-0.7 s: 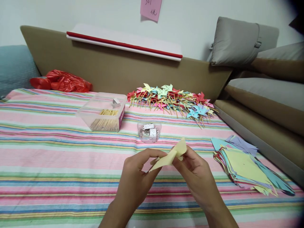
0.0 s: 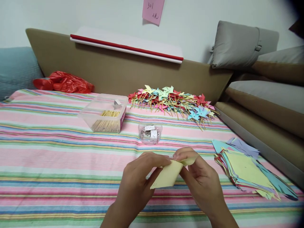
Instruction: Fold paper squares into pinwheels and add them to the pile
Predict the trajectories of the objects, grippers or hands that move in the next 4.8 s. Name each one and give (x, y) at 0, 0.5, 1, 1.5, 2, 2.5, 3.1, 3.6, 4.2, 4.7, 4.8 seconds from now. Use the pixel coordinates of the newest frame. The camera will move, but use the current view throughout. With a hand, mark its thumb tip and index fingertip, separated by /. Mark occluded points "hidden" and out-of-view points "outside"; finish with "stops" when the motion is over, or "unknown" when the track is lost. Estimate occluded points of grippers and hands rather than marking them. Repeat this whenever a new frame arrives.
yellow paper pinwheel: (173, 168) (172, 169) (171, 169) (170, 163) (181, 141) (168, 135) (170, 135) (172, 134) (180, 134) (187, 135) (189, 136)
thin wooden stick: hidden hidden hidden hidden hidden hidden hidden hidden (138, 132) (150, 150) (147, 150)
left hand: (162, 167)/(172, 166) (161, 168)/(174, 167) (160, 164)/(172, 164) (150, 160)/(166, 159) (136, 142)/(134, 134) (95, 116)/(96, 119) (112, 115)/(109, 112) (114, 103)/(112, 101) (141, 139)/(141, 148) (152, 149)/(154, 155) (151, 149)/(153, 156)
right hand: (178, 163)/(176, 161) (178, 164)/(176, 163) (179, 164)/(175, 164) (181, 167)/(172, 163) (179, 146)/(179, 143) (168, 137)/(168, 137) (172, 143)/(170, 140) (174, 142)/(171, 139) (178, 136)/(177, 134) (185, 135)/(182, 136) (187, 136)/(184, 138)

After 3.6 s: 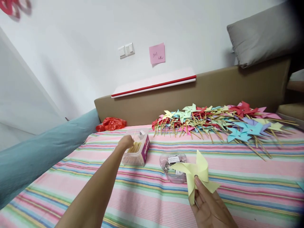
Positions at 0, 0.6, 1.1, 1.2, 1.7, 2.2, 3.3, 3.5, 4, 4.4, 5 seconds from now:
yellow paper pinwheel: (196, 174) (208, 175) (213, 181) (216, 184) (210, 181) (209, 182) outside outside outside (166, 216) (158, 226)
thin wooden stick: hidden (152, 173) (162, 199) (159, 200) (158, 202) (160, 202) (173, 209) (172, 209) (169, 210) (171, 205) (162, 216)
left hand: (139, 136)/(137, 134) (154, 181)/(156, 192) (163, 200)/(169, 207) (160, 201)/(167, 208) (160, 205)/(163, 211) (163, 208)/(161, 212) (152, 210)/(161, 210) (153, 211)/(161, 212) (152, 211)/(159, 213) (149, 210)/(155, 209) (143, 209)/(150, 208)
right hand: (198, 188)/(198, 180) (202, 179)/(205, 173) (207, 183)/(204, 182) (209, 185)/(206, 187) (202, 184)/(200, 185) (200, 186)/(198, 185) outside/(167, 227) outside/(168, 226) outside/(171, 222) (172, 216)/(172, 217) outside/(158, 212)

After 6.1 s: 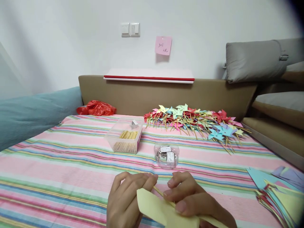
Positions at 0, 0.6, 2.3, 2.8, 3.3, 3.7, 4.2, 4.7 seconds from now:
yellow paper pinwheel: (173, 213) (177, 202) (250, 131) stops
thin wooden stick: (161, 193) (163, 186) hidden hidden hidden hidden hidden hidden
yellow slit paper square: (292, 205) (292, 205) (292, 205) (292, 205) (292, 205) (292, 205) outside outside
left hand: (153, 195)/(157, 181) (150, 185)/(157, 172) unknown
right hand: outside/(177, 214) (185, 202)/(184, 193) unknown

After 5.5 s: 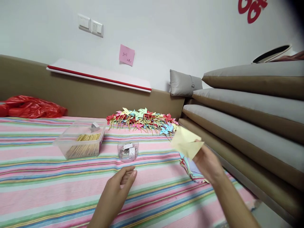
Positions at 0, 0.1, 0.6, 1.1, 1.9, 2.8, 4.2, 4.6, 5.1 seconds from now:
yellow slit paper square: (187, 142) (164, 151) (132, 171) (138, 173) (134, 174) (131, 179) (131, 179) (131, 180) (134, 176)
left hand: (137, 172)/(137, 170) (131, 165)/(135, 162) (131, 170)/(131, 167) (137, 173)/(137, 176) (136, 171)/(130, 177) (132, 172)/(129, 177) (131, 175)/(128, 180) (133, 175)/(130, 180) (132, 173)/(135, 177)
right hand: (195, 140)/(186, 142) (176, 144)/(167, 145) (146, 160)/(135, 161) (141, 164)/(138, 160) (138, 171)/(134, 164) (143, 163)/(140, 171) (140, 167)/(135, 173) (141, 168)/(133, 173) (147, 161)/(141, 164)

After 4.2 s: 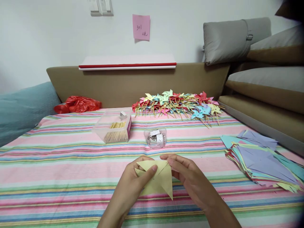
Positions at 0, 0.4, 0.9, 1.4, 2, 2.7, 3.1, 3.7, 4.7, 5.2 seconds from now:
yellow slit paper square: (156, 177) (156, 179) (160, 173) (160, 160) (162, 155) (154, 155) (155, 153) (157, 149) (155, 150) (156, 152)
left hand: (157, 165)/(155, 169) (159, 166)/(158, 169) (159, 163)/(163, 167) (155, 157)/(157, 155) (156, 156)/(155, 150) (153, 154)/(153, 149) (153, 154)/(153, 149) (157, 157)/(159, 154) (158, 158)/(159, 156) (158, 157)/(158, 153)
right hand: (168, 158)/(163, 162) (169, 159)/(160, 162) (176, 150)/(168, 153) (169, 154)/(172, 147) (173, 151)/(179, 145) (157, 174)/(159, 153) (161, 168)/(158, 169) (164, 159)/(165, 164) (162, 161)/(163, 166) (167, 156)/(175, 155)

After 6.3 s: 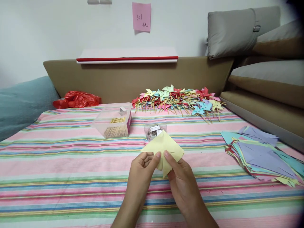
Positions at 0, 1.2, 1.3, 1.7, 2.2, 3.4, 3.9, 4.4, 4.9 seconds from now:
yellow slit paper square: (163, 152) (155, 146) (156, 146) (157, 147) (157, 147) (157, 146) (156, 147) (164, 160) (172, 153)
left hand: (163, 152)/(162, 157) (155, 149)/(153, 156) (156, 150)/(155, 157) (158, 151)/(156, 158) (158, 151)/(157, 157) (160, 153)/(157, 157) (158, 152)/(155, 159) (162, 162)/(158, 169) (158, 156)/(158, 155)
right hand: (166, 151)/(161, 145) (162, 158)/(161, 159) (163, 157)/(162, 158) (163, 156)/(163, 159) (162, 156)/(163, 161) (162, 156)/(163, 161) (160, 157)/(166, 157) (165, 160)/(159, 156) (169, 153)/(165, 151)

